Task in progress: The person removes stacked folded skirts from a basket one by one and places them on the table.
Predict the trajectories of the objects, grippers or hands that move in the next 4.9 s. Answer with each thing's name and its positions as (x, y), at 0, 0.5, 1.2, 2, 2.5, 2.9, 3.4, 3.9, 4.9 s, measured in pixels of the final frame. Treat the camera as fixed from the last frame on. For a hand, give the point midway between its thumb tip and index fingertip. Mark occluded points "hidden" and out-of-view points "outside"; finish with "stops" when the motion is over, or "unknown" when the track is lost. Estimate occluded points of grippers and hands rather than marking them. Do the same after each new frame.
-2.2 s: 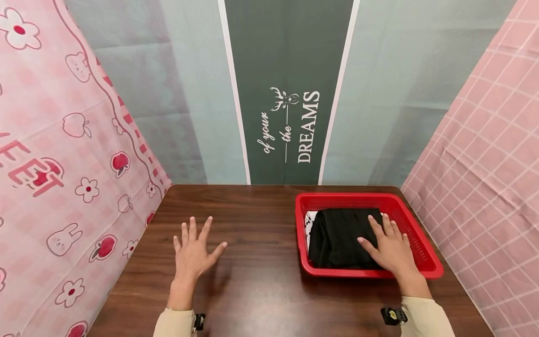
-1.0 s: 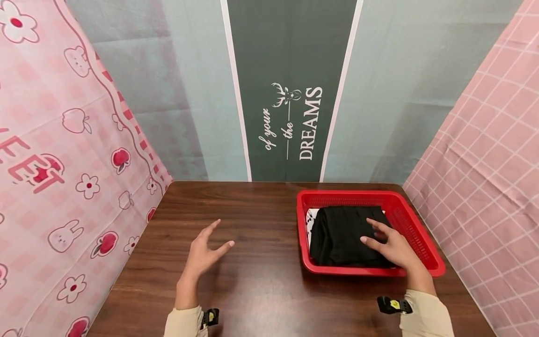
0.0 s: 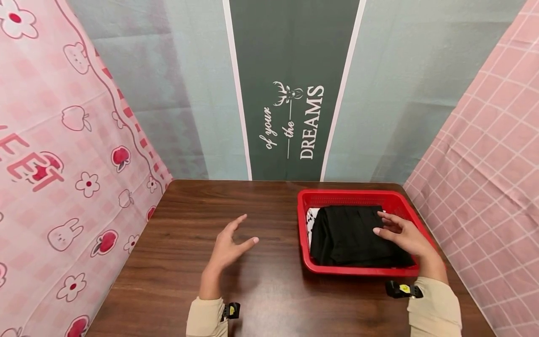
left hand: (256, 230) (272, 227) (298, 224) (320, 218) (337, 221) (340, 224) (349, 235) stops
right hand: (385, 222) (390, 220) (399, 218) (397, 218) (394, 221) (392, 223) (392, 226) (392, 229) (390, 231)

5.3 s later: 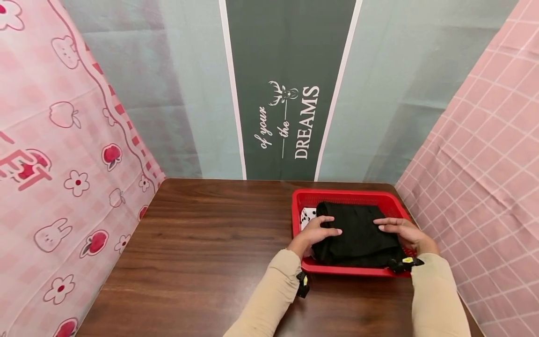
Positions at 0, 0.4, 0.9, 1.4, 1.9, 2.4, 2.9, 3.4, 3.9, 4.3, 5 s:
black folded skirt: (354, 233) (358, 230) (358, 222) (355, 222) (349, 224) (329, 219) (312, 215) (294, 211) (280, 208) (267, 206) (251, 201)
left hand: (345, 227) (344, 222) (341, 215) (334, 213) (327, 215) (307, 210) (289, 206) (271, 202) (257, 201) (246, 198) (231, 192)
right hand: (384, 227) (386, 219) (392, 212) (390, 209) (385, 213) (365, 205) (346, 200) (326, 196) (309, 195) (296, 192) (279, 189)

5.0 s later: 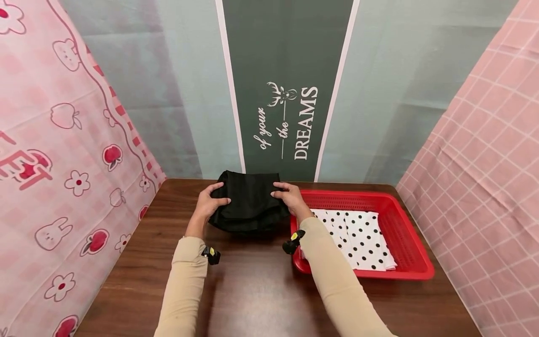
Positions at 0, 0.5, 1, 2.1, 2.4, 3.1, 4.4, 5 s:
black folded skirt: (249, 201) (245, 202) (243, 203) (239, 211) (240, 210) (235, 211) stops
left hand: (230, 193) (227, 190) (228, 190) (215, 196) (216, 197) (224, 198) (263, 209) (285, 210)
right hand: (277, 190) (271, 194) (271, 196) (268, 199) (270, 199) (276, 204) (307, 210) (322, 210)

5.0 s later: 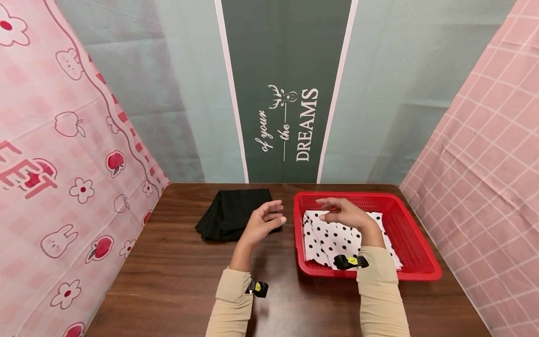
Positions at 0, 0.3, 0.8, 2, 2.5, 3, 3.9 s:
left hand: (288, 212) (298, 215) (313, 215) (330, 217) (335, 224) (334, 227) (337, 236)
right hand: (325, 212) (332, 211) (343, 214) (381, 212) (384, 221) (388, 226) (387, 229)

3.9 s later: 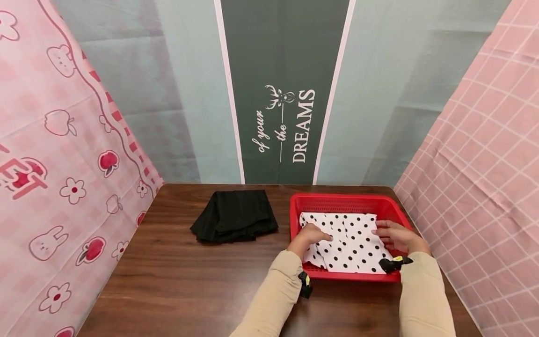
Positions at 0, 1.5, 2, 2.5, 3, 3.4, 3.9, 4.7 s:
white polka-dot folded skirt: (346, 242) (350, 243) (352, 240) (355, 232) (350, 226) (349, 226) (345, 225) (340, 229)
left hand: (333, 237) (334, 240) (335, 237) (335, 228) (327, 220) (320, 218) (313, 217) (309, 217)
right hand: (382, 230) (376, 233) (378, 230) (381, 223) (380, 217) (381, 216) (382, 214) (381, 218)

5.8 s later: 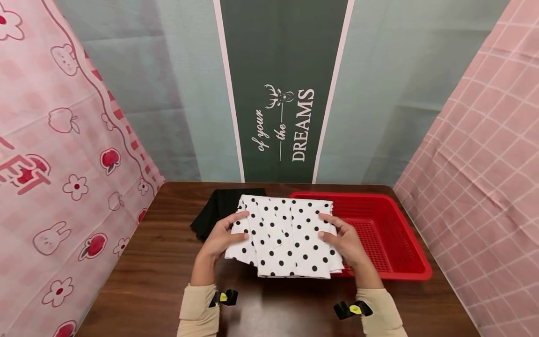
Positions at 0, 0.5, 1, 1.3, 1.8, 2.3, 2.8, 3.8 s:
white polka-dot folded skirt: (285, 236) (261, 243) (247, 249) (241, 253) (232, 257) (229, 263) (227, 265) (224, 263)
left hand: (253, 227) (230, 235) (217, 242) (211, 248) (202, 251) (200, 256) (200, 257) (195, 254)
right hand: (325, 226) (300, 232) (284, 237) (277, 241) (266, 245) (262, 252) (259, 256) (257, 257)

